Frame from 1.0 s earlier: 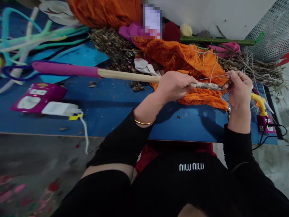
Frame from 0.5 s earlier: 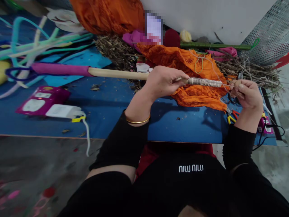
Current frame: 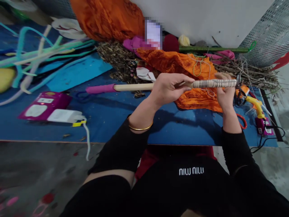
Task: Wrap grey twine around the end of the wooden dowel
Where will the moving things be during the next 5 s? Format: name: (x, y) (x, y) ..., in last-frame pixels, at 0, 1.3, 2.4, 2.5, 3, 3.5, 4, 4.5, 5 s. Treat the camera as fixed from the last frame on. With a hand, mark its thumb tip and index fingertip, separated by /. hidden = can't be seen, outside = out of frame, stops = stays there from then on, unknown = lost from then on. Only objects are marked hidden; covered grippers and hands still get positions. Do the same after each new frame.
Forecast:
wooden dowel with pink grip: (149, 87) (152, 90) (151, 93) (150, 93) (152, 94) (148, 90) (145, 88) (151, 85) (152, 87)
grey twine: (212, 83) (206, 86) (201, 93) (201, 93) (202, 92) (202, 91) (203, 91) (211, 83) (211, 80)
left hand: (191, 88)/(194, 83) (190, 90)/(195, 86) (193, 95)/(197, 94) (192, 95)/(196, 94) (193, 94)/(197, 91) (193, 95)/(196, 92) (190, 93)/(195, 89) (187, 88)/(192, 83) (189, 86)/(194, 81)
right hand: (214, 82)/(213, 76) (188, 103)/(191, 111) (206, 90)/(202, 96) (207, 89)/(203, 96) (212, 91)/(205, 95) (204, 87)/(202, 94) (219, 79)/(216, 87) (221, 80)/(223, 84) (194, 96)/(193, 101)

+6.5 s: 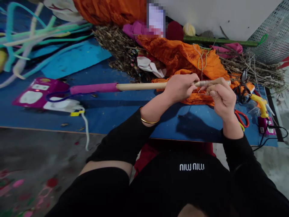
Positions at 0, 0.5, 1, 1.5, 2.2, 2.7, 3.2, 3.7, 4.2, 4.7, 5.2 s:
wooden dowel with pink grip: (151, 86) (152, 87) (154, 87) (151, 85) (147, 80) (153, 80) (156, 82) (155, 80) (159, 83) (160, 86) (157, 86)
grey twine: (205, 84) (205, 88) (207, 86) (205, 88) (209, 86) (218, 82) (221, 82) (216, 76) (217, 82) (217, 83) (211, 79)
left hand: (194, 86)/(197, 83) (196, 89)/(198, 88) (196, 88)/(198, 86) (196, 92)/(199, 88) (195, 87)/(199, 84) (194, 85)/(199, 80) (196, 85)/(202, 81) (195, 81)/(199, 77) (197, 85)/(203, 76) (198, 87)/(201, 83) (194, 84)/(197, 81)
right hand: (210, 91)/(205, 96) (214, 87)/(207, 92) (218, 90)/(208, 92) (210, 83)/(204, 91) (231, 73)/(225, 81) (227, 76)/(227, 79) (198, 91)/(195, 84) (202, 99)/(196, 101) (208, 91)/(202, 98) (201, 96)/(195, 104) (209, 96)/(202, 99)

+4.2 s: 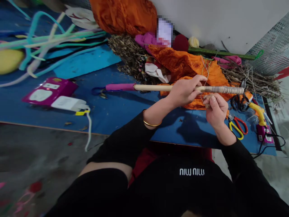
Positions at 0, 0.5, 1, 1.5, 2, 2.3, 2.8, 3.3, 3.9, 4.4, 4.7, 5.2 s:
wooden dowel with pink grip: (163, 88) (164, 91) (161, 91) (161, 92) (157, 89) (157, 89) (150, 81) (158, 80) (147, 59) (136, 59) (139, 63) (145, 64)
grey twine: (218, 90) (218, 91) (212, 87) (208, 92) (208, 94) (209, 94) (213, 92) (216, 89) (215, 62) (210, 54) (217, 41) (213, 49)
left hand: (199, 92)/(205, 83) (200, 94)/(202, 90) (196, 91)/(199, 88) (200, 94)/(203, 92) (200, 98)/(203, 93) (202, 97)/(205, 95) (197, 91)/(200, 89) (195, 87)/(199, 83) (195, 58)/(198, 52) (187, 52)/(189, 48) (188, 55)/(191, 51) (188, 59)/(190, 54)
right hand: (210, 98)/(203, 104) (203, 102)/(197, 109) (210, 102)/(204, 105) (213, 100)/(209, 103) (211, 95)/(207, 98) (209, 95)/(206, 97) (240, 81)/(234, 90) (237, 85)/(235, 90) (226, 85)/(222, 90) (246, 82)/(239, 88) (279, 47)/(245, 70) (259, 49)/(229, 51)

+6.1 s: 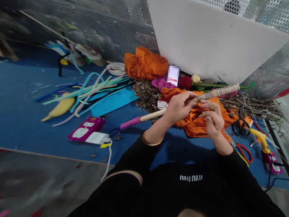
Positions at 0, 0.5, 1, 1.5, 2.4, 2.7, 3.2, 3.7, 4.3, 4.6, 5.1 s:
wooden dowel with pink grip: (163, 112) (169, 112) (169, 113) (171, 114) (173, 114) (173, 114) (170, 114) (169, 113) (166, 113) (164, 113) (163, 112)
grey twine: (216, 93) (218, 100) (217, 98) (223, 102) (224, 101) (224, 101) (221, 99) (218, 101) (214, 91) (212, 93) (209, 107)
left hand: (195, 103)/(198, 98) (200, 107)/(203, 100) (201, 105)/(201, 101) (203, 112)/(205, 104) (197, 104)/(197, 107) (200, 107)/(199, 103) (204, 107)/(204, 102) (202, 107)/(205, 101) (196, 102)/(199, 96) (196, 101)/(198, 95) (198, 111)/(200, 107)
right hand: (208, 116)/(199, 118) (216, 104)/(208, 115) (223, 99)/(215, 109) (218, 99)/(211, 101) (221, 98)/(214, 100) (220, 98)/(214, 100) (228, 99)/(218, 107) (219, 102)/(213, 113) (217, 101)/(210, 108) (203, 110)/(200, 118) (213, 107)/(205, 107)

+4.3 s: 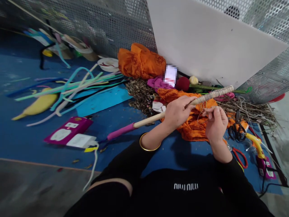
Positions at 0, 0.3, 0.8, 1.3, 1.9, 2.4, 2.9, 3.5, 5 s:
wooden dowel with pink grip: (162, 115) (160, 115) (159, 114) (156, 114) (155, 110) (153, 109) (156, 108) (155, 111) (157, 115)
grey twine: (213, 95) (211, 97) (207, 111) (205, 113) (203, 112) (204, 112) (216, 112) (214, 99) (207, 102)
left hand: (194, 105)/(197, 99) (194, 104)/(196, 98) (195, 114)/(197, 110) (195, 114)/(195, 112) (195, 116)/(195, 114) (194, 115)/(197, 113) (193, 113)/(199, 108) (190, 106)/(197, 99) (193, 106)/(194, 105)
right hand: (216, 106)/(208, 112) (201, 114)/(197, 122) (211, 112)/(203, 111) (214, 113)/(206, 113) (206, 112)/(203, 117) (207, 110)/(205, 116) (235, 99)/(233, 104) (195, 113)/(194, 118) (200, 119)/(196, 124)

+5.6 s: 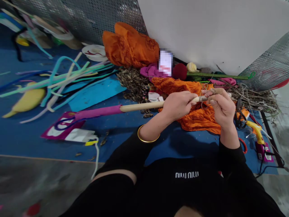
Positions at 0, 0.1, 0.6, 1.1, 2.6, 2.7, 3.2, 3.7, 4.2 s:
wooden dowel with pink grip: (154, 105) (154, 104) (154, 105) (152, 101) (150, 90) (153, 90) (155, 89) (163, 92) (164, 97)
grey twine: (203, 99) (203, 99) (203, 99) (202, 101) (220, 77) (219, 76) (215, 71) (218, 79) (219, 84)
left hand: (193, 101)/(195, 101) (193, 102)/(195, 101) (193, 102)/(196, 101) (196, 105)/(197, 102) (191, 85)/(197, 76) (191, 83)/(198, 75) (191, 82)/(198, 74) (197, 87)/(203, 81) (201, 92)/(203, 90)
right hand: (210, 100)/(205, 105) (209, 100)/(205, 105) (211, 101)/(206, 106) (204, 98)/(202, 103) (217, 85)/(215, 87) (215, 81)/(211, 86) (207, 92)/(200, 97) (205, 95)/(200, 105) (195, 103)/(191, 109)

